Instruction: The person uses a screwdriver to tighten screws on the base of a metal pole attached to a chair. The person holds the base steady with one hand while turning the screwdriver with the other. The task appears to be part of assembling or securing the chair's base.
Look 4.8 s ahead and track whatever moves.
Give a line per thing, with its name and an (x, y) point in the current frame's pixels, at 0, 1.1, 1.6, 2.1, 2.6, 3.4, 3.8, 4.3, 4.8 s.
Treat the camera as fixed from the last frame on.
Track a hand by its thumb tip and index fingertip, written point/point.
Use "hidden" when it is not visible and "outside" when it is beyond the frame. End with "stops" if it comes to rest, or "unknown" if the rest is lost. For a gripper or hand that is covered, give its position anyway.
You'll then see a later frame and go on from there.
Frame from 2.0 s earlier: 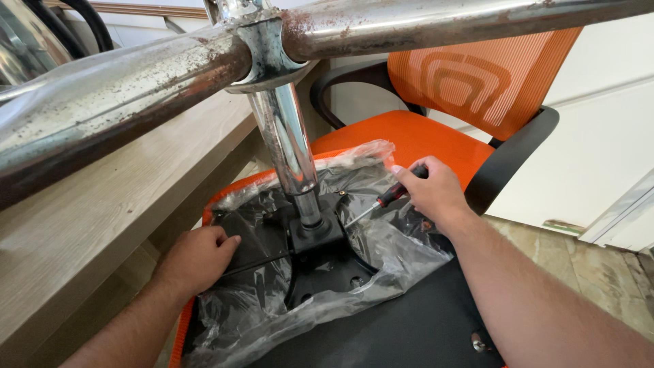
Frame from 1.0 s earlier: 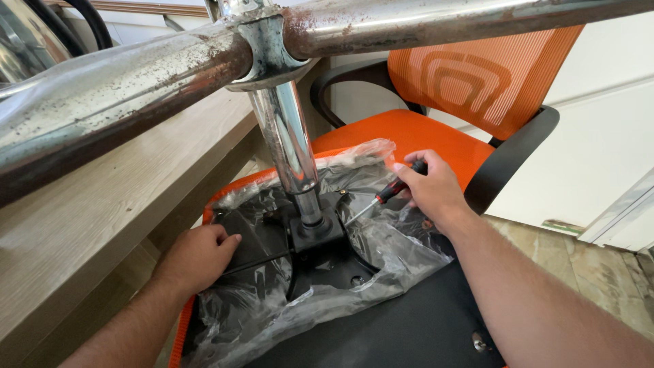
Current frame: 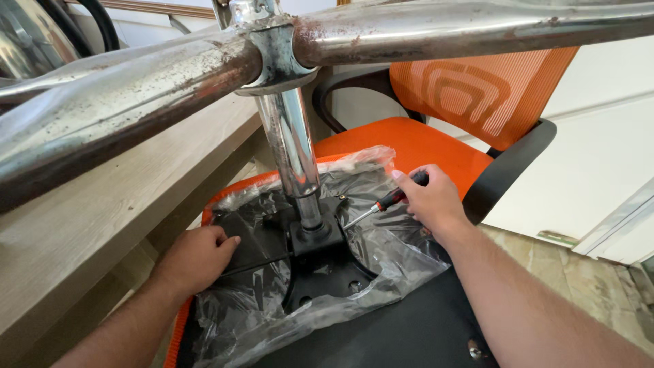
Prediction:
right hand: (397, 177)/(409, 185) (398, 175)/(406, 176) (399, 175)/(405, 177) (395, 176)/(403, 180) (394, 176)/(404, 183) (396, 176)/(405, 179) (395, 175)/(407, 173) (402, 172)/(404, 168) (397, 175)/(411, 185)

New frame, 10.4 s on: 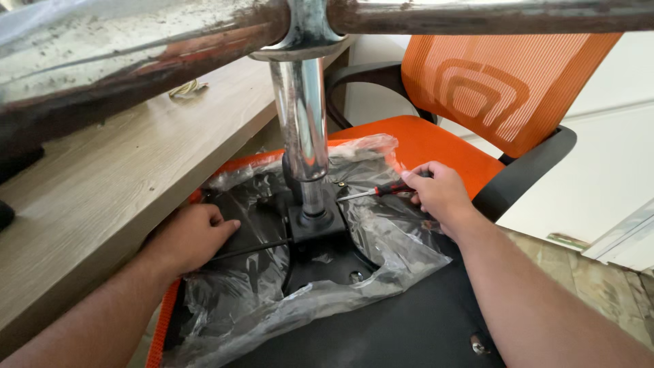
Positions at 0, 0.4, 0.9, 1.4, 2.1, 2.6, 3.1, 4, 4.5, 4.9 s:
right hand: (403, 172)/(408, 179) (401, 172)/(406, 181) (405, 175)/(410, 182) (407, 172)/(413, 187) (405, 167)/(413, 185) (413, 172)/(414, 172) (416, 171)/(416, 175) (405, 177)/(410, 178) (411, 189)/(408, 183) (415, 191)/(409, 185)

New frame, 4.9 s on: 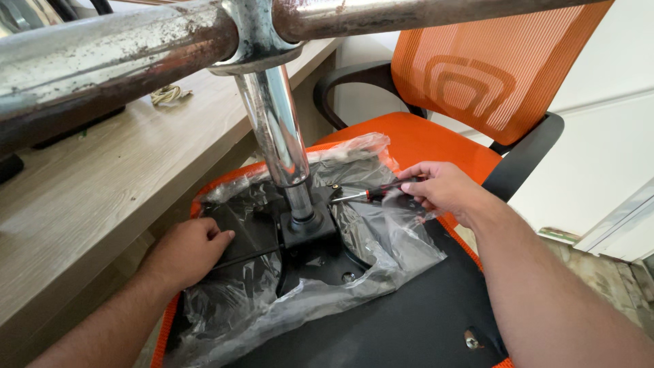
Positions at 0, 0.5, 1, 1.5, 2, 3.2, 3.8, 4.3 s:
screwdriver with black and red handle: (376, 192) (376, 193) (377, 195) (377, 195) (377, 196) (377, 199) (380, 201) (374, 206)
right hand: (404, 189)/(399, 183) (405, 187)/(401, 185) (406, 185)/(400, 182) (400, 194)/(401, 181) (399, 198)/(399, 188) (399, 202)/(401, 196) (400, 204)/(401, 196) (373, 223)/(381, 202)

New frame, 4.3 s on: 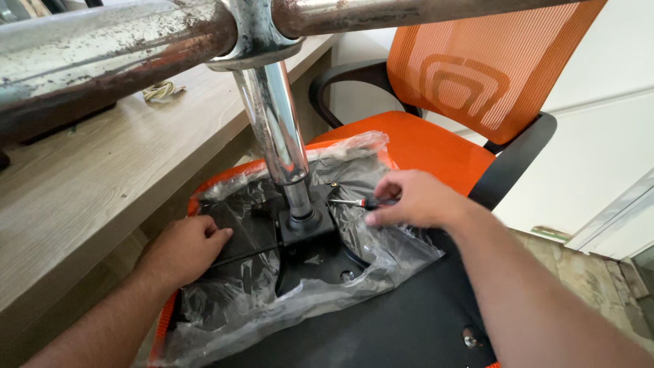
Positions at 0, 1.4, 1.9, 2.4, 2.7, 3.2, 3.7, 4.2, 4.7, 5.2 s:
screwdriver with black and red handle: (372, 203) (369, 205) (373, 147) (397, 150) (399, 176) (373, 190) (357, 203) (360, 202) (358, 204) (354, 204)
left hand: (229, 232)/(215, 241) (284, 212)/(271, 212) (269, 227)/(274, 216) (286, 235)/(292, 223) (302, 240)/(306, 223) (310, 267)/(308, 245) (302, 269)/(299, 249) (299, 271)/(295, 249) (299, 271)/(296, 255) (300, 272)/(295, 257)
right hand: (371, 221)/(379, 199) (373, 209)/(375, 194) (392, 147)/(399, 138) (428, 113)/(438, 119) (419, 120)/(424, 126) (383, 141)/(386, 145) (366, 163)/(365, 162) (374, 164)/(371, 161) (366, 175)/(380, 172) (365, 169)/(370, 165)

